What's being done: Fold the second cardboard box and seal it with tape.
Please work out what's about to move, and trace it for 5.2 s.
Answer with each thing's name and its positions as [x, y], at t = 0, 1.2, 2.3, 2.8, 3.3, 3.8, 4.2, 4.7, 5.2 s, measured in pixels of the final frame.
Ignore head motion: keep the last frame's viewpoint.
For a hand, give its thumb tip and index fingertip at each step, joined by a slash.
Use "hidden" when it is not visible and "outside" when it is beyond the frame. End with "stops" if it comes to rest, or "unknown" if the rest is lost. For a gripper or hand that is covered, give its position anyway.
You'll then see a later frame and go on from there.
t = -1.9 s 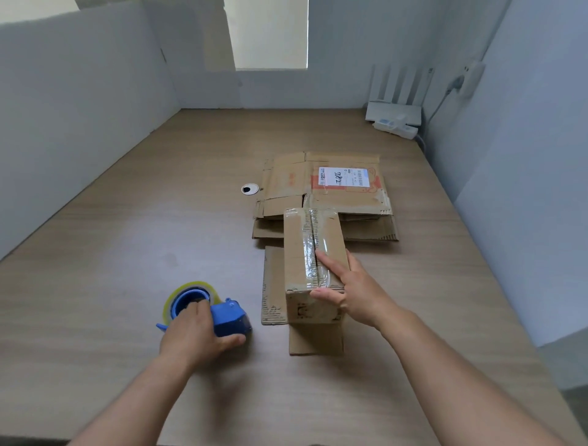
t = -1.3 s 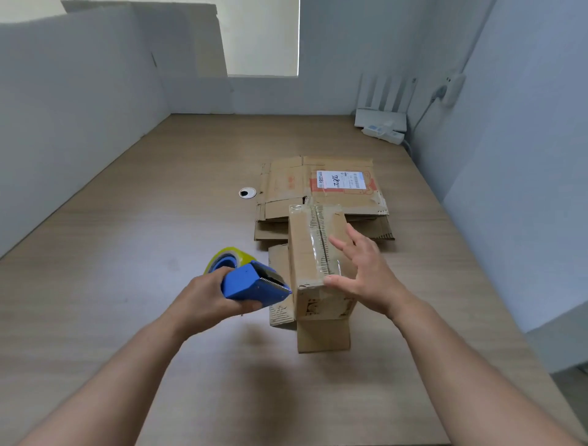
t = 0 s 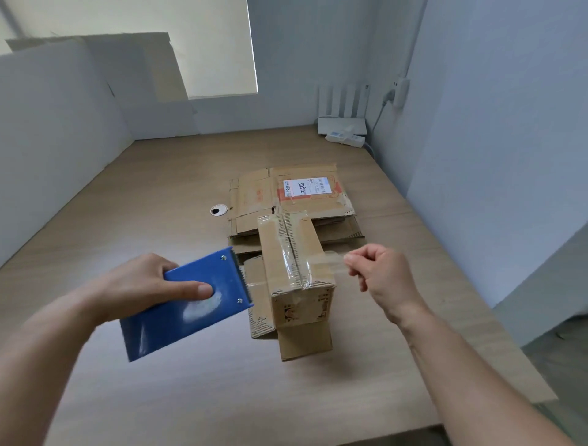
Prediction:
blue tape dispenser: [188, 305] [222, 310] [192, 331] [196, 337] stops
left hand: [209, 295]/[195, 300] [256, 294]/[223, 304] [206, 316]/[188, 322] [271, 284]/[252, 272] [276, 273]/[258, 251] [285, 296]/[277, 253] [267, 304]/[277, 254] [289, 298]/[274, 267] [299, 303]/[273, 252]
right hand: [348, 253]/[348, 262] [347, 276]/[353, 290] [320, 272]/[329, 283] [318, 267]/[324, 276] [321, 268]/[325, 286] [315, 291]/[302, 253] [323, 287]/[297, 251] [326, 311]/[317, 270] [298, 291]/[311, 246]

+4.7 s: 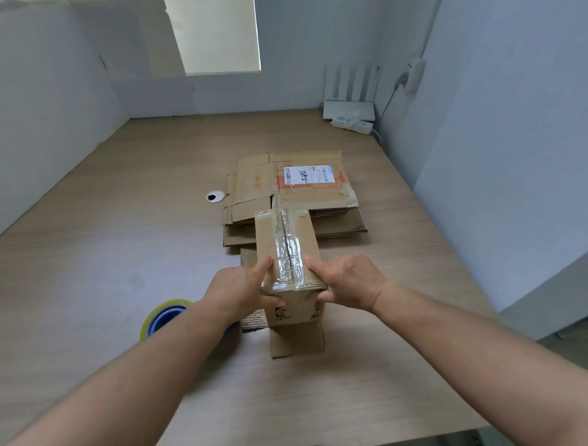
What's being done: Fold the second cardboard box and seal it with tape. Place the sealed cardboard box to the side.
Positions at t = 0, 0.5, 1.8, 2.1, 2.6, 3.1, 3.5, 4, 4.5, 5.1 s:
small narrow cardboard box: [290, 270] [291, 268] [305, 289] [310, 282] [311, 270] outside hidden hidden hidden hidden
left hand: [284, 296]/[269, 262] [295, 303]/[268, 246] [282, 263]/[272, 267] [298, 311]/[289, 263] [272, 297]/[286, 280] outside unknown
right hand: [324, 310]/[316, 266] [294, 291]/[310, 241] [315, 257]/[334, 277] [331, 270]/[335, 271] [357, 258]/[348, 234] [162, 395]/[111, 380] unknown

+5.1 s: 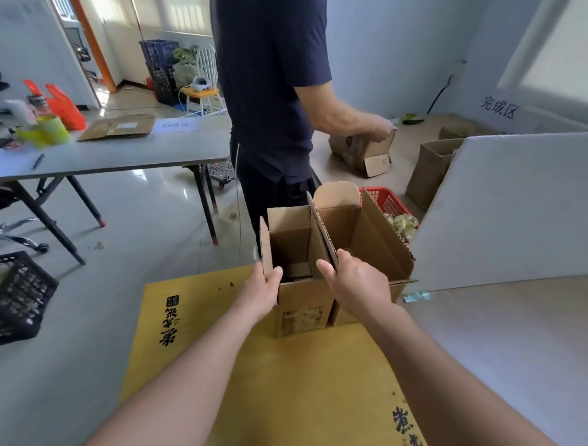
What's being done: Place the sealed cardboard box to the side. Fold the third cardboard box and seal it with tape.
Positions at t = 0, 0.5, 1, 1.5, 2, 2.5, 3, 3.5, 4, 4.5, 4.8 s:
left hand: [278, 266]/[260, 257] [374, 322]/[363, 293] outside unknown
right hand: [320, 256]/[337, 251] [436, 351]/[441, 346] outside unknown

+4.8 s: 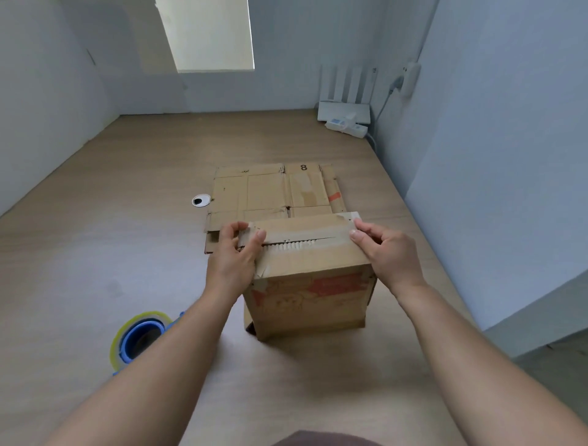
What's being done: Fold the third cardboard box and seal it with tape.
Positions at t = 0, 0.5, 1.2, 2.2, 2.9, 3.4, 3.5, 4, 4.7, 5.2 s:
blue tape dispenser: [142, 340] [142, 340] [142, 340] [107, 334] [269, 272] [279, 257] [288, 252] [283, 247] [237, 257] [268, 250]
cardboard box with red print and white label: [308, 276] [271, 286] [278, 293] [282, 296] [288, 310] stops
left hand: [261, 227]/[249, 226] [223, 245]/[217, 242] [242, 279]/[236, 258] [153, 327]/[132, 332] [275, 282]/[255, 261] [269, 281]/[254, 260] [278, 278]/[256, 262] [263, 280]/[253, 259] [261, 257]/[220, 266] [284, 250]/[246, 255]
right hand: [352, 230]/[355, 219] [312, 248]/[313, 238] [310, 272]/[312, 243] [308, 276]/[307, 252] [321, 253]/[316, 238] [296, 262]/[295, 252] [292, 262]/[294, 234] [290, 252]/[293, 258] [328, 240]/[328, 253] [353, 248]/[347, 255]

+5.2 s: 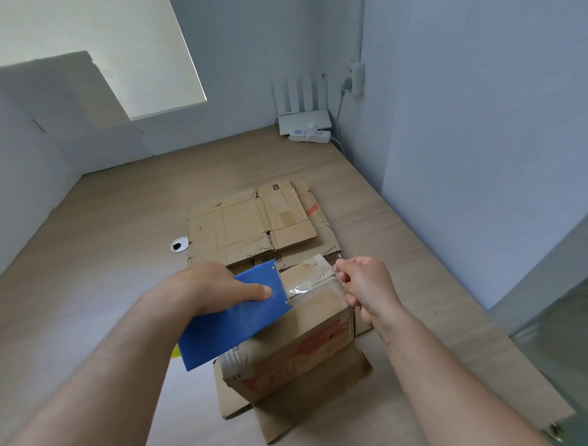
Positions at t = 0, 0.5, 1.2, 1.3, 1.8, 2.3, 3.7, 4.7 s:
blue tape dispenser: [233, 315] [243, 312] [254, 312] [255, 311] [222, 333] [112, 445] [125, 377] [152, 368]
cardboard box with red print and white label: [292, 338] [292, 338] [292, 338] [294, 338] [299, 343] [287, 339] [277, 342] [271, 342]
left hand: [267, 286]/[230, 301] [277, 286]/[242, 297] [286, 288]/[251, 297] [287, 286]/[251, 295] [261, 299]/[238, 324] [157, 401]/[156, 429] [144, 383]/[126, 384] [180, 328]/[169, 319]
right hand: [338, 264]/[334, 273] [342, 271]/[342, 280] [358, 272]/[355, 293] [344, 258]/[340, 281] [318, 270]/[326, 284] [308, 270]/[315, 282] [308, 275]/[314, 292] [314, 283]/[314, 299]

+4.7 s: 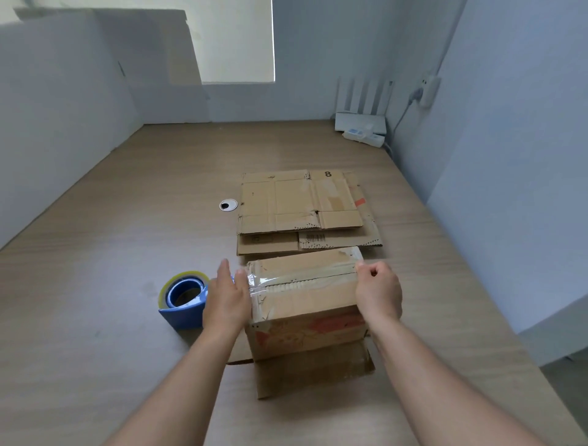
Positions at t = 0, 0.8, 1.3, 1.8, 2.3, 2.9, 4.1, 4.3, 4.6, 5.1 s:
blue tape dispenser: [187, 300] [187, 300] [187, 300] [187, 300] [187, 300] [187, 300] [229, 287] [247, 302] [255, 315] [166, 322]
cardboard box with red print and white label: [308, 305] [314, 302] [314, 317] [320, 310] [312, 291] [316, 282] [309, 281] stops
left hand: [240, 267]/[227, 259] [277, 264]/[250, 278] [325, 367]/[273, 315] [332, 352]/[276, 289] [302, 327]/[291, 276] [315, 310]/[316, 283] [238, 301]/[225, 300] [242, 332]/[254, 309] [251, 335]/[264, 313] [188, 306]/[173, 318]
right hand: [366, 260]/[362, 275] [343, 255]/[364, 268] [301, 240]/[319, 238] [321, 318]/[306, 289] [313, 319]/[306, 298] [325, 309]/[322, 298] [320, 303]/[325, 287] [305, 283]/[306, 254] [301, 271]/[301, 273] [365, 286]/[366, 297]

